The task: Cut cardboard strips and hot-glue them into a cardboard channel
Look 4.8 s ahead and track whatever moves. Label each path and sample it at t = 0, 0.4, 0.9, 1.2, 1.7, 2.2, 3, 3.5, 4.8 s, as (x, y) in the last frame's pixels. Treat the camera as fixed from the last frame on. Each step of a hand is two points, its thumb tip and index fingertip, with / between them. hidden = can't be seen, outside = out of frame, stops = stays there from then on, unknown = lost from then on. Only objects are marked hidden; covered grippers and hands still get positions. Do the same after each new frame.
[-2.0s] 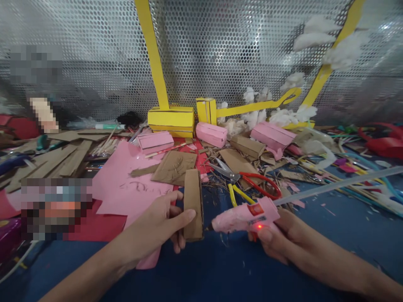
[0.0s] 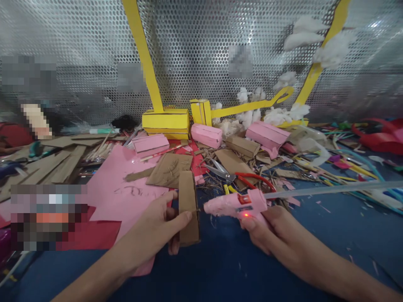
pink hot glue gun: (242, 206) (244, 206) (243, 205) (240, 202) (239, 199) (235, 192) (234, 191) (234, 193) (239, 199)
left hand: (198, 209)/(191, 209) (197, 207)/(190, 206) (197, 208)/(190, 204) (198, 207)/(190, 206) (197, 208)/(190, 206) (196, 209)/(190, 208) (198, 208)/(190, 207) (198, 209)/(190, 208) (190, 220)/(192, 204)
right hand: (239, 216)/(260, 240) (245, 219)/(262, 240) (242, 216)/(259, 237) (240, 212)/(258, 234) (239, 210)/(255, 230) (233, 199)/(252, 224) (232, 199)/(252, 223) (232, 202)/(254, 226) (237, 210)/(252, 231)

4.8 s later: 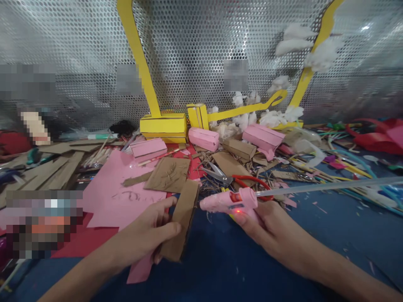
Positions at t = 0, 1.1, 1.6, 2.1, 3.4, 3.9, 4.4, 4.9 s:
pink hot glue gun: (235, 202) (234, 198) (234, 196) (235, 195) (234, 182) stops
left hand: (187, 224)/(189, 208) (186, 225)/(187, 202) (185, 225)/(189, 205) (184, 223)/(185, 201) (184, 224)/(185, 203) (185, 227)/(188, 204) (184, 226)/(186, 203) (184, 225)/(186, 201)
right hand: (233, 213)/(249, 234) (232, 208)/(253, 229) (233, 205)/(252, 228) (232, 204)/(252, 226) (234, 189)/(253, 216) (232, 191)/(249, 215) (232, 192)/(250, 215) (233, 192)/(252, 217)

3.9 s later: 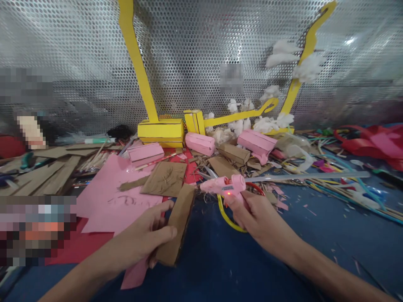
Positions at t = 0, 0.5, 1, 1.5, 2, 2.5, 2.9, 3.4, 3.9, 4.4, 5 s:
right hand: (226, 194)/(242, 217) (226, 195)/(242, 218) (226, 195)/(245, 219) (227, 197)/(248, 220) (226, 197)/(246, 219) (227, 199)/(244, 220) stops

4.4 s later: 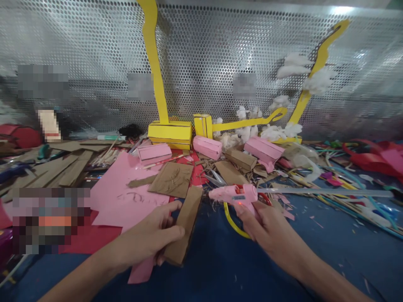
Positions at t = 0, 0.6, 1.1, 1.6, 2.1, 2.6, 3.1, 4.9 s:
pink hot glue gun: (239, 195) (237, 196) (237, 196) (238, 198) (238, 194) (238, 192) (238, 195) (238, 219)
right hand: (236, 204)/(251, 226) (236, 205)/(251, 227) (235, 205)/(253, 231) (235, 207)/(253, 233) (236, 203)/(252, 227) (235, 200)/(250, 226) (236, 204)/(251, 230) (237, 229)/(248, 248)

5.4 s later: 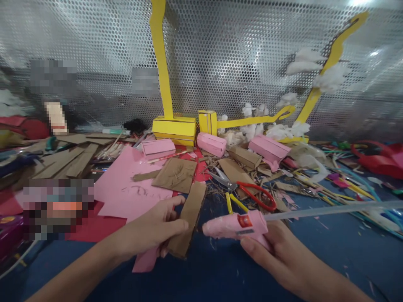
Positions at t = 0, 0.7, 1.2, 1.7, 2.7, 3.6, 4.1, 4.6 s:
pink hot glue gun: (242, 226) (242, 231) (244, 236) (244, 236) (243, 238) (246, 222) (295, 189) (347, 202)
left hand: (193, 224)/(197, 212) (189, 227)/(196, 210) (188, 228)/(196, 210) (189, 228)/(196, 210) (189, 230)/(196, 214) (190, 226)/(195, 216) (192, 226)/(197, 210) (193, 221)/(193, 202)
right hand: (241, 243)/(232, 241) (235, 255)/(215, 242) (237, 258)/(214, 243) (237, 261)/(218, 248) (237, 268)/(216, 249) (241, 238)/(229, 230) (294, 198)/(297, 224) (342, 208)/(354, 226)

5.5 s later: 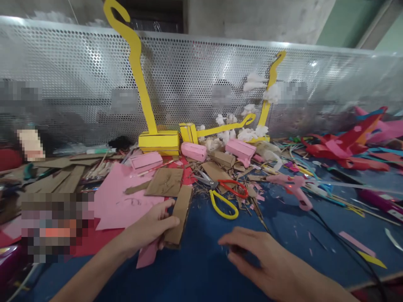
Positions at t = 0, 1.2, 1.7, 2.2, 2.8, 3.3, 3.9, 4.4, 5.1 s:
brown cardboard channel: (179, 216) (176, 203) (173, 204) (170, 207) stops
scissors with red and yellow handles: (213, 185) (215, 186) (220, 178) (211, 195) stops
left hand: (183, 219)/(187, 208) (178, 205)/(180, 192) (175, 210)/(179, 197) (173, 211)/(169, 209) (175, 198)/(173, 205) (172, 199)/(166, 208) (173, 200)/(168, 207) (173, 200)/(170, 207) (175, 199)/(173, 205)
right hand: (229, 256)/(216, 248) (232, 197)/(224, 188) (231, 183)/(228, 175) (224, 199)/(219, 189) (224, 201)/(220, 192) (223, 202)/(219, 192) (223, 201)/(218, 193) (224, 201)/(217, 193) (226, 199)/(220, 191)

